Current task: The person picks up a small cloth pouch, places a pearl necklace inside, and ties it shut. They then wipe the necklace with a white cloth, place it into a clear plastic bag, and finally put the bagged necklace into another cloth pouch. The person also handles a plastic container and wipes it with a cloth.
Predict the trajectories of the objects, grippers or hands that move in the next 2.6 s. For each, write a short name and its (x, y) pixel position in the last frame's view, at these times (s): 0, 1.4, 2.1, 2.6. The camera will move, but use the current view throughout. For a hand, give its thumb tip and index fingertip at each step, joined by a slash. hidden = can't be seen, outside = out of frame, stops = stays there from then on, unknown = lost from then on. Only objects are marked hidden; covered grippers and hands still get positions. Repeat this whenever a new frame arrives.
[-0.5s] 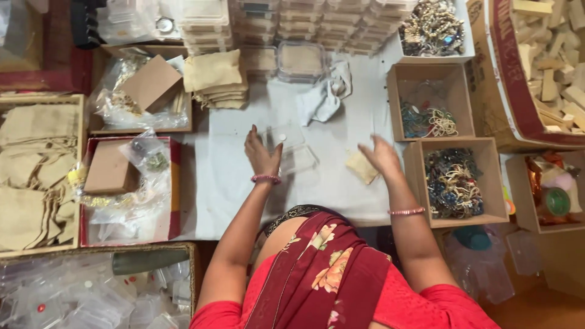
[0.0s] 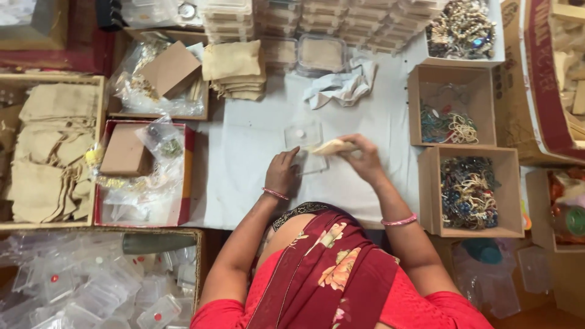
small beige cloth pouch: (333, 147) (307, 151) (317, 151) (317, 153)
left hand: (296, 168)/(298, 149) (286, 150)/(294, 138) (308, 153)/(308, 144) (303, 156)/(311, 146)
right hand: (339, 154)/(342, 139) (325, 161)/(313, 146) (320, 152)/(318, 145) (320, 152)/(320, 149)

